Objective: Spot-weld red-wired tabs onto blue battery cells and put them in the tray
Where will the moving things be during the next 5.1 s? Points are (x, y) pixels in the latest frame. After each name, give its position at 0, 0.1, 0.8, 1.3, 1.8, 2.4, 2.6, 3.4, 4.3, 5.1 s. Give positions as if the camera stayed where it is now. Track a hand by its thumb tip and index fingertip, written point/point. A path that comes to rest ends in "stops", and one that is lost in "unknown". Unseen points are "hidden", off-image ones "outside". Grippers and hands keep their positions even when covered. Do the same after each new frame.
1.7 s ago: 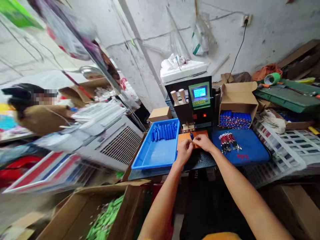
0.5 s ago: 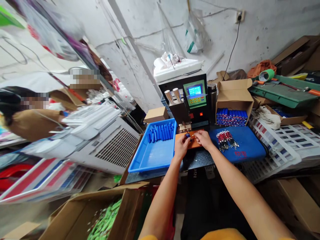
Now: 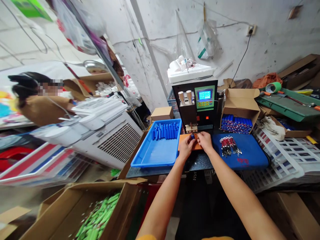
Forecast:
blue battery cell: (192, 137) (192, 137) (192, 136) (192, 136) (192, 137) (206, 136) (232, 127) (237, 120) hidden hidden
left hand: (195, 140)/(195, 137) (195, 139)/(195, 137) (194, 139)/(195, 136) (194, 139)/(195, 136) (194, 139)/(195, 137) (204, 139)/(204, 138) (204, 140)/(203, 138) (205, 140)/(204, 139) (205, 141)/(204, 139) (209, 148)/(211, 148)

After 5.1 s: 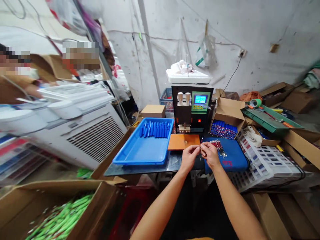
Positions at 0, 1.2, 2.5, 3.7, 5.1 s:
red-wired metal tab: (201, 148) (188, 140) (189, 139) hidden (186, 135)
left hand: (200, 148)/(201, 148) (169, 137)/(166, 139) (188, 139)/(187, 137) stops
right hand: (201, 144)/(202, 147) (185, 139)/(186, 141) (190, 138)/(191, 140) unknown

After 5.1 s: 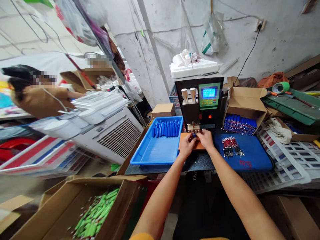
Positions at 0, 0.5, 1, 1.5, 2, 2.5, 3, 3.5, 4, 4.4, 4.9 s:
left hand: (196, 138)/(197, 135) (197, 138)/(197, 135) (192, 142)/(193, 141) (195, 146)/(196, 146) (196, 143)/(196, 145) (196, 146)/(200, 137) (197, 139)/(198, 139) (196, 138)/(197, 136) stops
right hand: (197, 133)/(196, 135) (198, 135)/(198, 137) (198, 137)/(201, 141) (199, 137)/(201, 141) (196, 140)/(198, 142) (201, 137)/(204, 141) (202, 135)/(204, 139) (199, 133)/(201, 136) (197, 133)/(197, 135) stops

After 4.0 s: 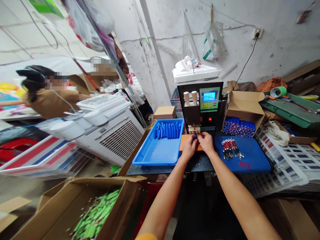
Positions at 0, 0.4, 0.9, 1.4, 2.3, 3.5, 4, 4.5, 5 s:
blue battery cell: (194, 137) (194, 137) (195, 137) (194, 137) (197, 138) (242, 123) hidden hidden hidden
left hand: (196, 140)/(197, 138) (196, 140)/(197, 138) (196, 140)/(197, 137) (196, 140)/(197, 137) (199, 140)/(199, 140) (209, 141)/(207, 140) (208, 142)/(207, 140) (208, 141)/(207, 139) (210, 143)/(210, 141)
right hand: (197, 135)/(198, 136) (197, 134)/(197, 137) (196, 135)/(198, 137) (196, 135)/(198, 137) (201, 142)/(200, 141) (241, 124)/(239, 121) (236, 132)/(235, 134) (231, 135)/(232, 137) (235, 129)/(235, 131)

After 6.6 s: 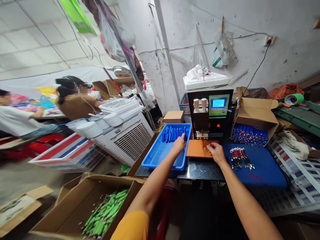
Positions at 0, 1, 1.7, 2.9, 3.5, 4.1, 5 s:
blue battery cell: (185, 135) (198, 146) (203, 145) stops
red-wired metal tab: (209, 147) (209, 147) (209, 146) (206, 141) (206, 141) (206, 141) hidden
left hand: (187, 142)/(186, 135) (201, 149)/(200, 144) (207, 149)/(205, 147) (205, 147)/(206, 144) stops
right hand: (207, 145)/(208, 148) (209, 145)/(209, 148) (210, 145)/(210, 149) (206, 140)/(206, 142) (207, 140)/(206, 142) (207, 140)/(206, 142) (207, 144)/(208, 146)

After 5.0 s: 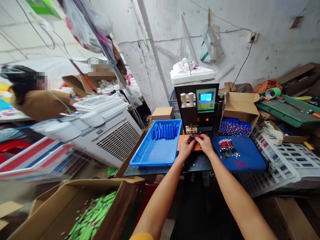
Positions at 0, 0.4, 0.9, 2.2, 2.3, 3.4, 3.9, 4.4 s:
left hand: (195, 140)/(195, 138) (191, 143)/(191, 141) (194, 145)/(194, 146) (194, 141)/(194, 142) (194, 141)/(194, 141) (193, 140)/(195, 137) stops

